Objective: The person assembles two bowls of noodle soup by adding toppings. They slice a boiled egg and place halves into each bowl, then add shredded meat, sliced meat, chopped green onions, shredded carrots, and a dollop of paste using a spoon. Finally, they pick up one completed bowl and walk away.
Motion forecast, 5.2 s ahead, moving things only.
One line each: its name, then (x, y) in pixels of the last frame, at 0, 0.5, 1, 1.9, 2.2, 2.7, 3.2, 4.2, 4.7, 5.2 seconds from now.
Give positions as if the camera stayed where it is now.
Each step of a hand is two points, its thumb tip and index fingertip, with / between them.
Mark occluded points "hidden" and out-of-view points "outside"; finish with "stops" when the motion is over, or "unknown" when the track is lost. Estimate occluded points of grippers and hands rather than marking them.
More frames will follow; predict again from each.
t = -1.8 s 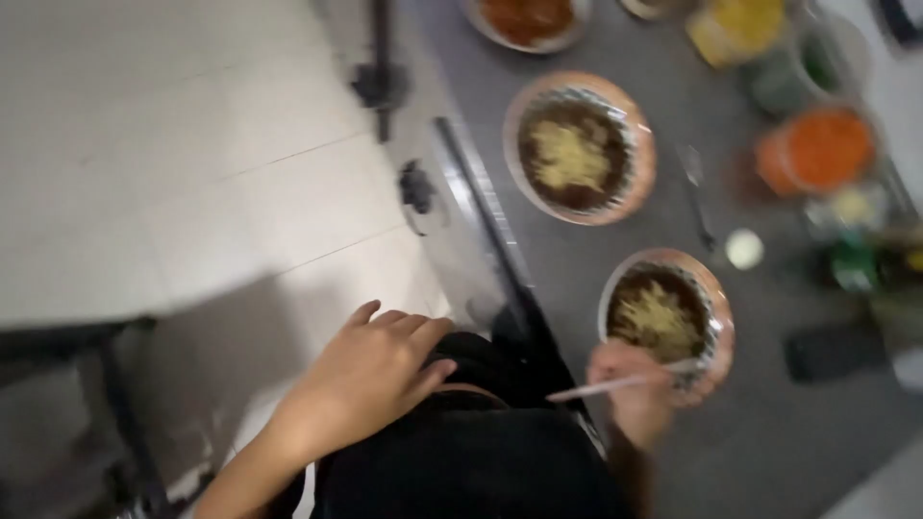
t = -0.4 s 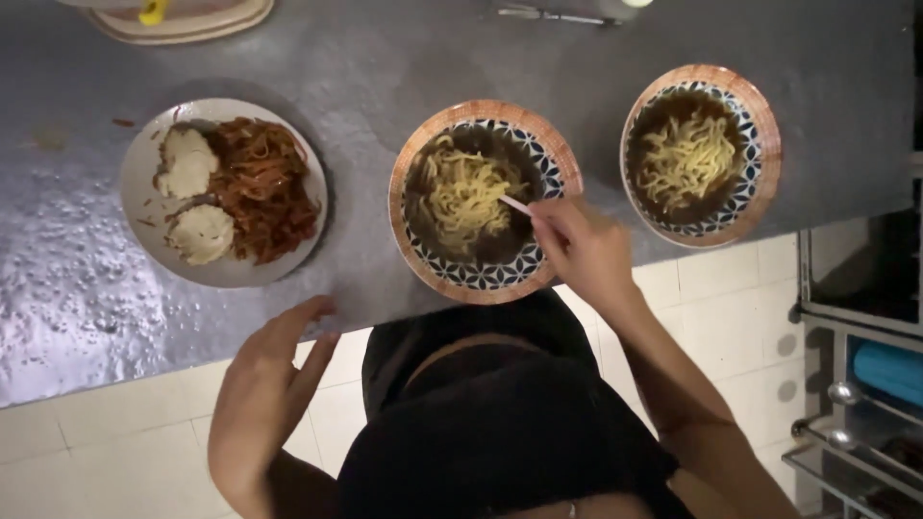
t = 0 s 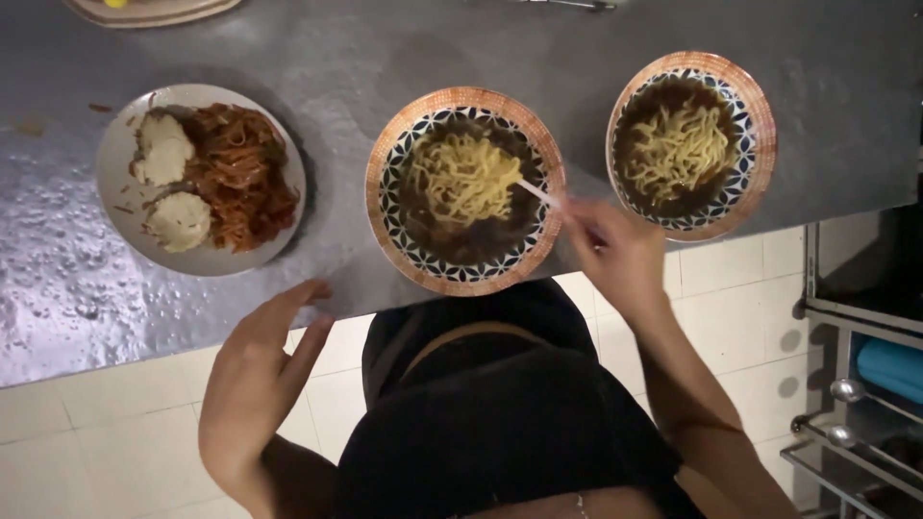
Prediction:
pale pink stirring utensil: (539, 193) (519, 209) (537, 236) (712, 173) (716, 157) (755, 179) (767, 157) hidden hidden hidden
yellow noodles: (466, 177) (475, 183) (474, 196) (481, 178) stops
yellow noodles: (678, 148) (678, 148) (678, 148) (668, 147) (663, 133) (661, 134) (673, 145) stops
left hand: (324, 323)/(321, 284) (333, 327)/(328, 291) (334, 333)/(326, 297) (319, 290)/(312, 257) (334, 284)/(323, 254) (339, 278)/(326, 248) (347, 280)/(334, 249) (382, 314)/(365, 286) (401, 300)/(387, 270) (641, 105)/(644, 81)
right hand: (563, 219)/(565, 210) (554, 225)/(554, 225) (574, 236)/(570, 251) (740, 182)/(719, 188) (721, 172)/(723, 166) (790, 209)/(775, 202) (810, 181)/(783, 179) unknown

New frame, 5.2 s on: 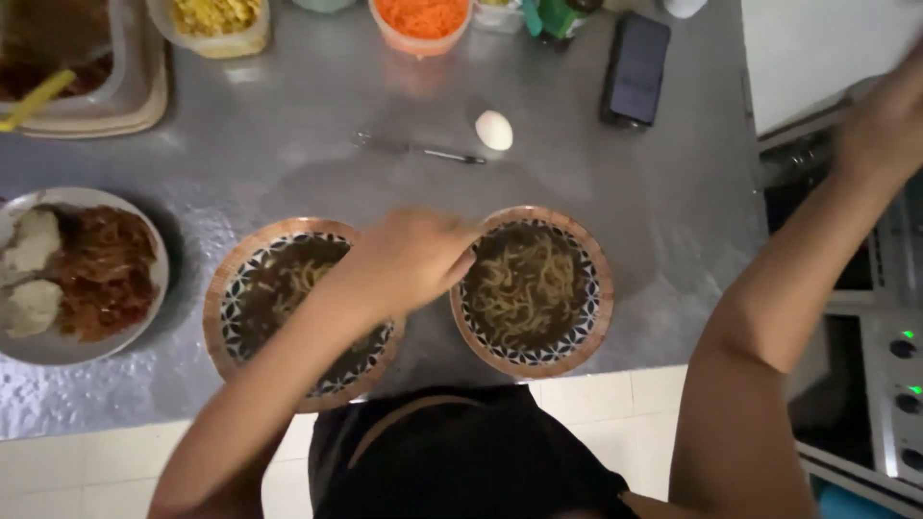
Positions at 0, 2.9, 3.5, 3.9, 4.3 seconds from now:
peeled boiled egg / egg half: (493, 130) (196, 319) (234, 274) (254, 282) (268, 284)
black-handled knife: hidden (662, 136) (414, 306) (325, 317) (326, 304)
left hand: (466, 254)/(472, 234) (174, 292)/(190, 281) (208, 248)/(231, 231) (232, 254)/(242, 238) (236, 254)/(262, 244)
right hand: (910, 41)/(860, 45) (695, 271)/(716, 295) (375, 378)/(402, 314) (340, 357)/(333, 316) (356, 356)/(328, 322)

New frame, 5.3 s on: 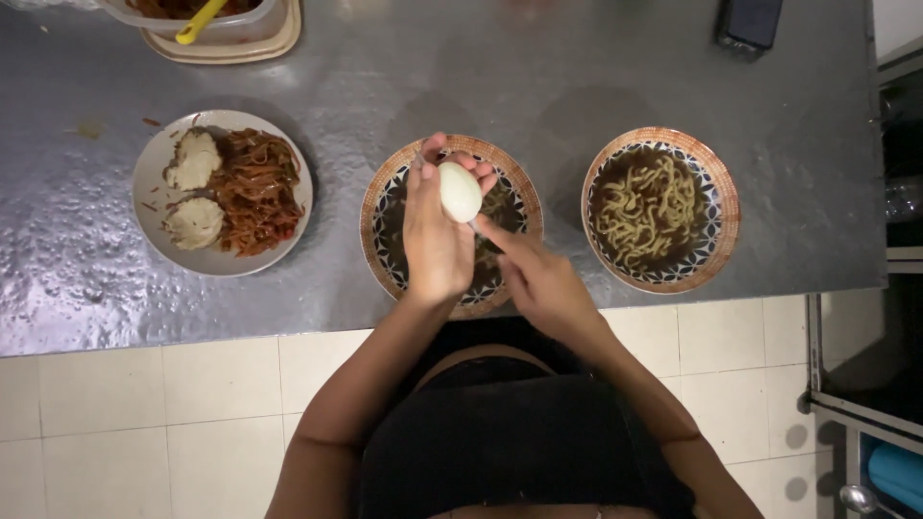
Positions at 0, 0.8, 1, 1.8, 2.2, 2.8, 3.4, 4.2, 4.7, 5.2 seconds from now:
peeled boiled egg / egg half: (457, 192) (435, 191) (428, 191) (370, 211) (452, 216) (631, 167) stops
black-handled knife: (476, 225) (480, 237) (476, 239) (556, 201) (673, 221) (759, 275) (553, 234) (712, 184) hidden hidden
left hand: (422, 167)/(446, 137) (437, 199)/(427, 146) (436, 202)/(419, 155) (369, 213)/(345, 159) (454, 213)/(487, 180) (629, 150)/(672, 141) (397, 239)/(415, 213) (291, 317)/(297, 289) (293, 330)/(286, 312) (412, 380)/(412, 361)
right hand: (503, 259)/(482, 224) (513, 263)/(490, 227) (509, 265)/(487, 226) (584, 259)/(581, 212) (691, 267)/(692, 227) (757, 314)/(766, 282) (591, 260)/(570, 235) (686, 184)/(666, 154) unknown

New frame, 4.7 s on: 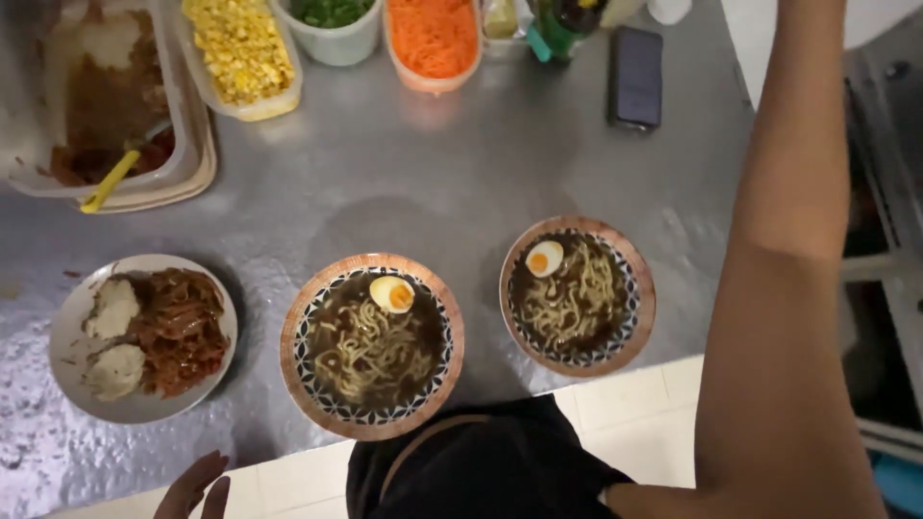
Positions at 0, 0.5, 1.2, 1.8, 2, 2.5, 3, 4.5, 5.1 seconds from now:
yellow-handled spoon: (118, 173) (118, 173) (121, 178) (255, 218) (246, 232) (210, 250) (377, 253) (237, 292) (228, 260)
portion of reddish shredded meat: (182, 303) (182, 303) (182, 303) (182, 303) (178, 302) (156, 310) (318, 328) (334, 325) (334, 325)
left hand: (226, 476)/(221, 454) (365, 500)/(368, 474) outside/(245, 517) (135, 393)/(110, 370) (163, 363)/(140, 338) (112, 350)/(99, 339) (266, 364)/(250, 355) (168, 381)/(135, 371) (163, 416)/(124, 402)

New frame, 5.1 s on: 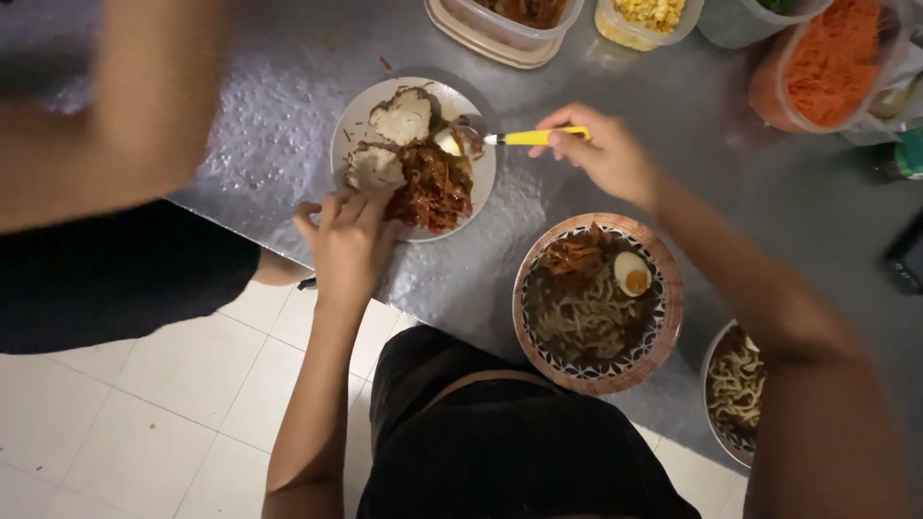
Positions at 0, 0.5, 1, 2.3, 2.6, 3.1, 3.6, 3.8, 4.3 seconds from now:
yellow-handled spoon: (516, 138) (492, 185) (498, 162) (902, 447) (797, 432) (862, 457) (893, 391) (794, 264) (510, 123)
portion of reddish shredded meat: (431, 192) (434, 201) (429, 185) (853, 389) (761, 392) (740, 383) stops
left hand: (397, 226)/(389, 196) (403, 210)/(400, 186) (395, 177)/(400, 161) (859, 385)/(878, 372) (768, 378)/(766, 381) (642, 348)/(682, 337) (414, 278)/(433, 253) (383, 234)/(398, 204) (397, 142)/(398, 129)
right hand: (547, 140)/(536, 130) (523, 178)/(508, 175) (538, 148)/(516, 150) outside (843, 460)/(817, 439) (894, 489)/(886, 477) outside (872, 290)/(856, 279) (546, 114)/(536, 113)

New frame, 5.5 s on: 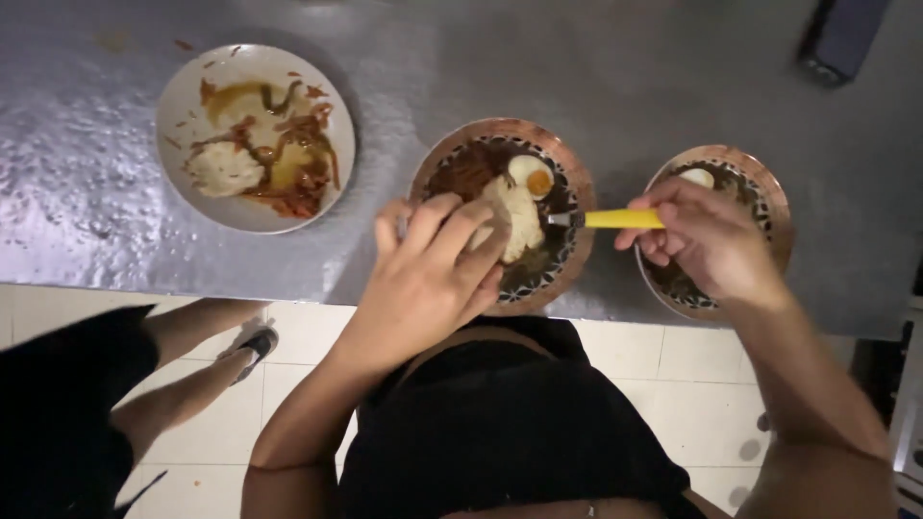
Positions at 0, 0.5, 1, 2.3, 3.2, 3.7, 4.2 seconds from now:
yellow-handled spoon: (606, 219) (616, 222) (493, 133) (557, 151) (802, 320) (679, 186) (345, 159)
pale meat slice: (511, 216) (493, 237) stops
round pale meat slice: (225, 169) (225, 169) (225, 169) (403, 139) (724, 256) (724, 256) hidden
left hand: (493, 267)/(495, 230) (467, 273)/(465, 240) (223, 238)/(216, 215) (240, 232)/(223, 190) (290, 220)/(297, 207) (216, 304)/(212, 289) (213, 313)/(205, 294)
right hand: (658, 208)/(633, 212) (660, 225)/(640, 216) (546, 122)/(525, 121) (633, 146)/(600, 141) (852, 340)/(842, 333) (758, 207)/(738, 182) (377, 141)/(356, 143)

